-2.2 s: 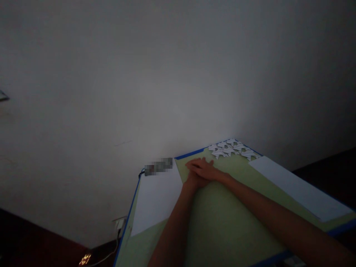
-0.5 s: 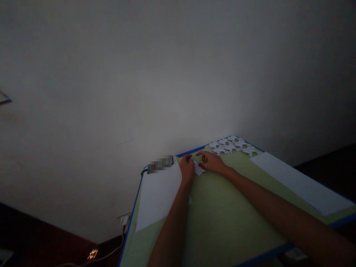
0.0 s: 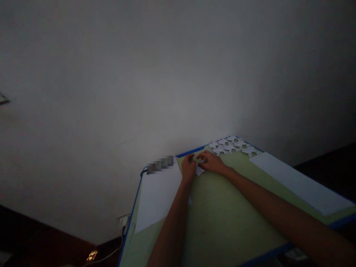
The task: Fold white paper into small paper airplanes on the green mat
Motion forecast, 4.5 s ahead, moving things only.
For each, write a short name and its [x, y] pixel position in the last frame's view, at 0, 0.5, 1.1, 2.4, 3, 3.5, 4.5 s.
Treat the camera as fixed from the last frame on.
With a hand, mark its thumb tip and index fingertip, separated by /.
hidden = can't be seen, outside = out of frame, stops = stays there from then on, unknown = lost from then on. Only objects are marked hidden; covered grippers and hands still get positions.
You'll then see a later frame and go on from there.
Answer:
small folded white paper star: [199, 169] [198, 169] [198, 167] [196, 156] [196, 155] [196, 161] [199, 161]
left hand: [193, 163]/[195, 155] [190, 161]/[191, 156] [190, 160]/[190, 156] [195, 160]/[193, 155] [189, 156]/[188, 154] [192, 161]/[191, 155] [192, 161]/[196, 159]
right hand: [200, 164]/[197, 159] [199, 164]/[197, 158] [199, 164]/[197, 160] [200, 157]/[197, 150] [200, 155]/[198, 154] [201, 163]/[196, 160] [201, 163]/[195, 160]

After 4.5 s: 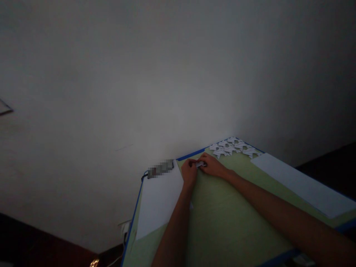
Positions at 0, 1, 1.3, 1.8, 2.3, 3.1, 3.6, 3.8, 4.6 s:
small folded white paper star: [199, 165] [197, 160] [197, 162] [197, 156] [200, 160] [196, 163] [194, 158] [195, 157] [197, 157]
left hand: [193, 164]/[196, 162] [194, 163]/[196, 160] [194, 165]/[196, 161] [195, 160]/[194, 157] [197, 160]/[197, 161] [192, 160]/[194, 159] [187, 155]/[193, 159] [189, 154]/[192, 157] [196, 158]/[194, 159]
right hand: [201, 166]/[196, 163] [199, 161]/[197, 161] [199, 163]/[197, 163] [200, 155]/[199, 154] [199, 158]/[198, 156] [196, 166]/[193, 159] [196, 161]/[194, 157] [197, 158]/[196, 158] [197, 159]/[198, 162]

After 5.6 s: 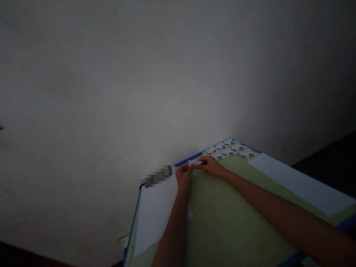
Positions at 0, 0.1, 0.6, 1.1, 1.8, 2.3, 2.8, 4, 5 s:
small folded white paper star: [195, 162] [195, 163] [193, 164] [195, 174] [196, 185] [198, 187] stops
left hand: [194, 164]/[192, 165] [194, 164]/[192, 165] [186, 161]/[188, 161] [189, 167]/[192, 166] [189, 187]/[195, 182] [192, 190]/[198, 186] [195, 188]/[199, 187] [194, 185]/[196, 185] [195, 185]/[196, 187]
right hand: [194, 167]/[196, 167] [194, 167]/[196, 167] [196, 166]/[193, 164] [200, 173]/[194, 170] [202, 182]/[201, 183] [203, 185]/[201, 186] [204, 185]/[201, 186] [203, 183]/[200, 185] [202, 183]/[201, 183]

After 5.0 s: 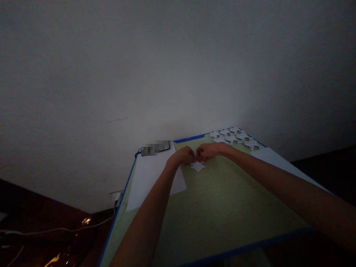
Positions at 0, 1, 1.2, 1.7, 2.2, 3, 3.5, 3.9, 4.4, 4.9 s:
small folded white paper star: [197, 166] [201, 165] [199, 158] [198, 151] [201, 151] [200, 155] [200, 154] [201, 154] [201, 156] [204, 157]
left hand: [193, 162]/[195, 164] [199, 161]/[197, 161] [200, 157]/[198, 155] [201, 150]/[200, 149] [203, 150]/[202, 148] [196, 158]/[200, 158] [195, 159]/[201, 158] [194, 161]/[201, 161] [193, 160]/[200, 161] [200, 160]/[204, 158]
right hand: [201, 162]/[199, 162] [201, 159]/[199, 160] [201, 156]/[200, 156] [202, 150]/[202, 151] [205, 151]/[202, 151] [205, 158]/[201, 158] [205, 158]/[203, 158] [206, 161]/[202, 160] [208, 158]/[201, 160] [208, 158]/[204, 158]

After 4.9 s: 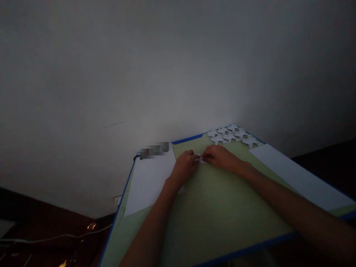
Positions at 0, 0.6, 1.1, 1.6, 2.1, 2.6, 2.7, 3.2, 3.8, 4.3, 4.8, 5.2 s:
left hand: [197, 161]/[201, 159] [199, 161]/[203, 160] [200, 161]/[202, 162] [198, 161]/[201, 162] [193, 167]/[198, 162] [192, 163]/[195, 161] [191, 163]/[196, 161] [191, 163]/[195, 161] [188, 163]/[192, 160] [188, 164]/[190, 162] stops
right hand: [205, 159]/[201, 159] [205, 159]/[203, 159] [205, 159]/[204, 160] [205, 163]/[205, 164] [204, 163]/[204, 163] [203, 164]/[204, 165] [203, 164]/[204, 164] [201, 162]/[197, 162] [199, 162]/[196, 163] [200, 163]/[192, 160] stops

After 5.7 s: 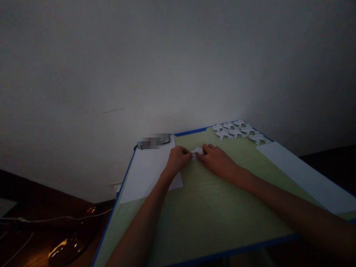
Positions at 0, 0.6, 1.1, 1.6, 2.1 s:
small folded white paper star: [197, 152] [197, 153] [196, 152] [199, 151] [199, 144]
left hand: [190, 154]/[191, 157] [191, 154]/[190, 156] [186, 153]/[187, 159] [197, 156]/[194, 159] [197, 149]/[194, 148]
right hand: [202, 158]/[196, 154] [201, 159]/[195, 154] [201, 158]/[195, 153] [203, 153]/[199, 150] [204, 149]/[203, 144]

